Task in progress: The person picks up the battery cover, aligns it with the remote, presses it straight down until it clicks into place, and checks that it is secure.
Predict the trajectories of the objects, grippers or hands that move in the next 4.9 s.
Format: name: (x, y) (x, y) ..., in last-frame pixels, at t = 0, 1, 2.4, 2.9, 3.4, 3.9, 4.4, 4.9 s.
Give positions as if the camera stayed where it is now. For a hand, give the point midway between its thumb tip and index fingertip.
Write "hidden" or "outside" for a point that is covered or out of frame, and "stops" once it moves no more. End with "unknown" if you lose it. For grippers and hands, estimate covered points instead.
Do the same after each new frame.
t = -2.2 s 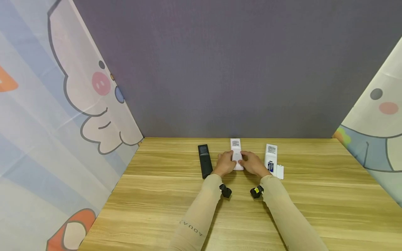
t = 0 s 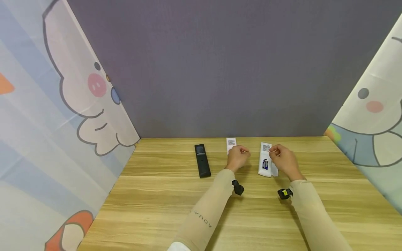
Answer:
white battery cover: (274, 170) (274, 169) (275, 167) (274, 160) (272, 156) (271, 156) stops
left hand: (252, 154) (267, 161) (265, 159) (265, 154) stops
right hand: (273, 154) (279, 169) (281, 166) (281, 158) (279, 153) (278, 152) (276, 152) (275, 153)

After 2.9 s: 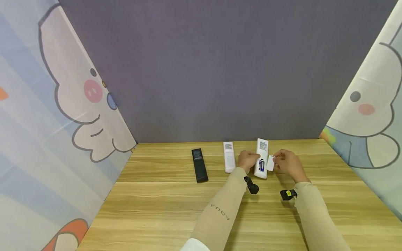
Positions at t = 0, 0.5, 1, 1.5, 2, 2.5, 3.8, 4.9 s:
white battery cover: (271, 163) (269, 159) (267, 159) (266, 159) (264, 159) (264, 158) (261, 163) (260, 164)
right hand: (278, 161) (276, 155) (274, 155) (273, 155) (271, 156) (271, 155) (268, 159) (267, 161)

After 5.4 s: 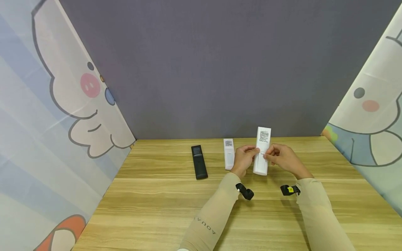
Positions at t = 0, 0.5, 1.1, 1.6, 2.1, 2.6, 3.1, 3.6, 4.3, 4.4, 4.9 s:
left hand: (262, 149) (262, 149) (263, 151) (264, 153) (264, 153) (264, 154) (264, 154) (264, 154) (263, 155) (263, 155) (261, 159)

